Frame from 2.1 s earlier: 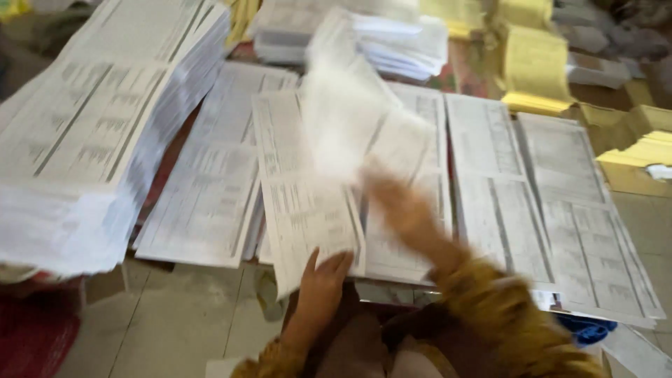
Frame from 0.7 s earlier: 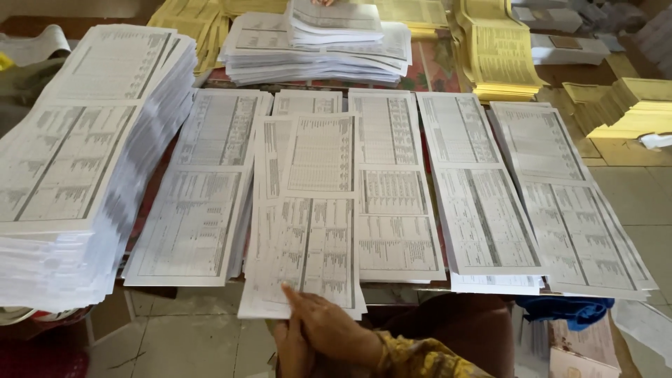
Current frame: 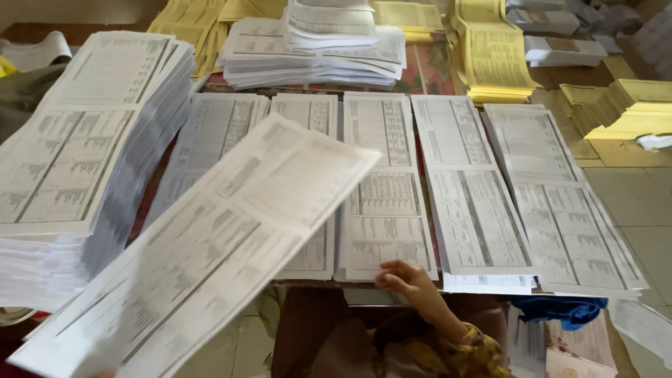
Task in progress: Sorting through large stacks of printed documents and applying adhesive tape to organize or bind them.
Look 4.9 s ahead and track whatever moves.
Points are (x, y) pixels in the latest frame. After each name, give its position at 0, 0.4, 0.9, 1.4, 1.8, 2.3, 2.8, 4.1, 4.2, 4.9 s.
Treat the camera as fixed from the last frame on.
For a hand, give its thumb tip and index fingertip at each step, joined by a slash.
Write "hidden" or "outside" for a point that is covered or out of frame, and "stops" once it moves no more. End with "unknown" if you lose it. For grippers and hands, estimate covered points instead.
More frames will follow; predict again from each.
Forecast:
set of long white printed forms: (226, 239) (313, 292) (348, 291) (379, 193) (365, 204) (421, 201) (456, 206) (459, 212) (461, 213) (455, 213)
left hand: (116, 355)/(108, 335) (126, 351)/(144, 337) (202, 267)/(201, 262) (198, 207)/(204, 187) (236, 219)/(236, 208) (307, 245)/(306, 260) (406, 275)/(410, 259) (403, 265)/(389, 254) (403, 266)/(367, 233) (401, 270)/(404, 257)
right hand: (384, 278)/(378, 271) (428, 243)/(406, 247) (504, 253)/(494, 245) (554, 212)/(555, 198) (491, 219)/(496, 231) (549, 163)/(566, 143) (405, 287)/(411, 263) (450, 277)/(447, 264) (444, 276)/(449, 260) (424, 273)/(428, 277)

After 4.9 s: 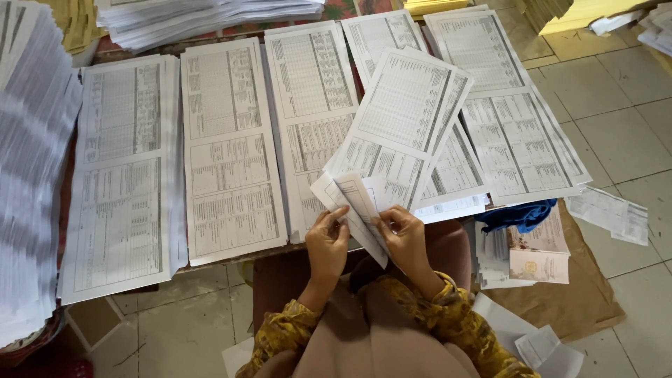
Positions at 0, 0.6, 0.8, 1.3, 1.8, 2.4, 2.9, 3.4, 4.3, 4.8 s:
left hand: (346, 221)/(347, 207) (358, 209)/(339, 208) (346, 215)/(336, 211) (343, 211)/(334, 208) (340, 210)/(336, 207) (347, 212)/(344, 210) (348, 216)/(338, 219) (341, 209)/(339, 216) (343, 209)/(342, 216) (342, 218)/(338, 210)
right hand: (369, 220)/(375, 223) (370, 219)/(370, 225) (374, 223)/(371, 220) (376, 222)/(377, 213) (378, 221)/(379, 210) (378, 220)/(382, 205) (374, 222)/(388, 201) (371, 225)/(363, 224) (359, 226)/(357, 221) (369, 228)/(365, 204)

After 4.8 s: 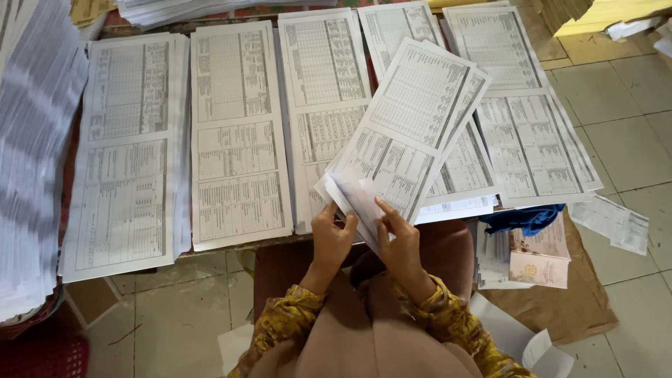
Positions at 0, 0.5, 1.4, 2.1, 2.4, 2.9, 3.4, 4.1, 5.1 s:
set of long white printed forms: (402, 142) (402, 145) (399, 143) (374, 151) (323, 199) (317, 218) (300, 207) (302, 165) (313, 204)
left hand: (354, 211)/(350, 202) (353, 208)/(346, 193) (335, 228)/(296, 209) (292, 223)/(295, 220) (187, 242)/(186, 240) (146, 224)/(162, 226) (132, 207)/(147, 221) (155, 207)/(145, 191) (185, 199)/(168, 201)
right hand: (380, 222)/(378, 198) (373, 221)/(393, 194) (354, 229)/(360, 212) (443, 209)/(439, 209) (493, 194)/(476, 199) (499, 204)/(469, 185) (455, 180)/(457, 156) (450, 164)/(461, 157) (430, 167)/(439, 157)

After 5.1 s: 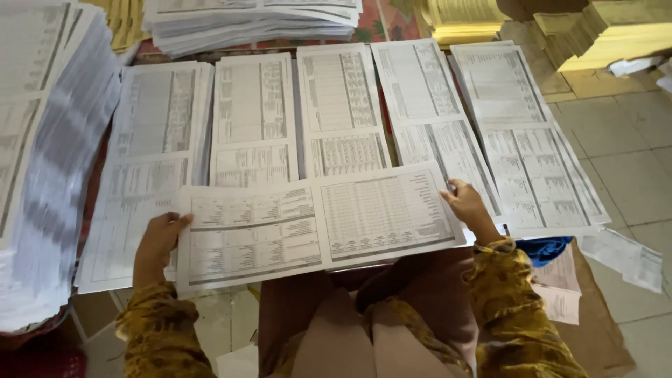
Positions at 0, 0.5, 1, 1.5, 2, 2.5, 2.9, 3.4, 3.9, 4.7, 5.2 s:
set of long white printed forms: (319, 225) (322, 213) (345, 189) (311, 207) outside (19, 112) (13, 115) (15, 107) stops
left hand: (198, 216)/(182, 217) (179, 216)/(179, 202) (167, 228)/(172, 216) (94, 312)/(93, 304) outside outside outside unknown
right hand: (435, 194)/(443, 184) (447, 188)/(449, 171) (468, 199)/(468, 197) (427, 175)/(421, 181) (422, 188)/(420, 187) (429, 186)/(426, 183) (427, 180)/(428, 178) (425, 188)/(427, 177) (547, 244)/(548, 209) (555, 232)/(554, 220) (558, 226)/(561, 231)

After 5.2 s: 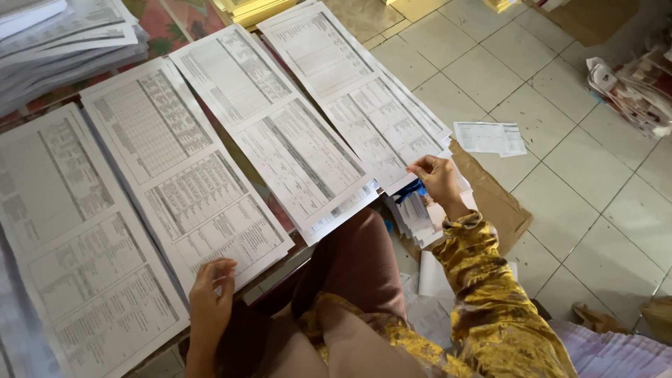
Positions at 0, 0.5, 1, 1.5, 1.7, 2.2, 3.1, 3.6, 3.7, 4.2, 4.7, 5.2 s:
set of long white printed forms: (352, 90) (352, 90) (352, 90) (348, 89) (340, 80) (291, 117) (214, 156) (166, 140) (151, 165) (126, 210) (163, 134) (91, 220)
left hand: (230, 272)/(235, 265) (251, 265)/(247, 264) (259, 255)/(260, 242) (313, 228)/(300, 199) (320, 236)/(316, 214) (295, 230)/(294, 209) (188, 301)/(167, 282) outside outside outside outside outside
right hand: (407, 167)/(410, 170) (411, 182)/(409, 160) (406, 178)/(400, 173) (437, 124)/(435, 128) (383, 122)/(384, 120) (324, 213)/(316, 203) (237, 267)/(228, 266) (121, 287)/(69, 292) (113, 325)/(92, 335) (102, 293)/(89, 284) (118, 152)/(97, 127) outside

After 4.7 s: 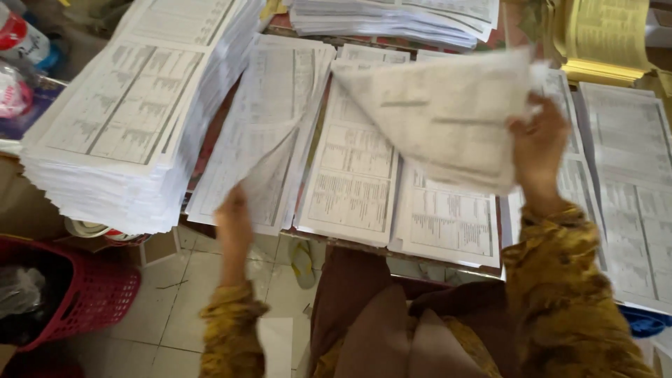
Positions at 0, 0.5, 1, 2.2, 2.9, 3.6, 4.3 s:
set of long white printed forms: (441, 116) (372, 136) (361, 167) (333, 169) (441, 241) (461, 232) (440, 226)
left hand: (239, 204)/(242, 187) (346, 259)/(361, 247) (307, 284)/(255, 270) (242, 300)/(234, 273) (291, 213)/(284, 224) (334, 181)/(337, 172) (332, 189)/(310, 188)
right hand: (514, 119)/(528, 96) (363, 203)/(360, 186) (365, 236)/(341, 218) (482, 213)/(470, 211) (611, 249)/(606, 259) (613, 250)/(617, 273) (564, 237)/(583, 230)

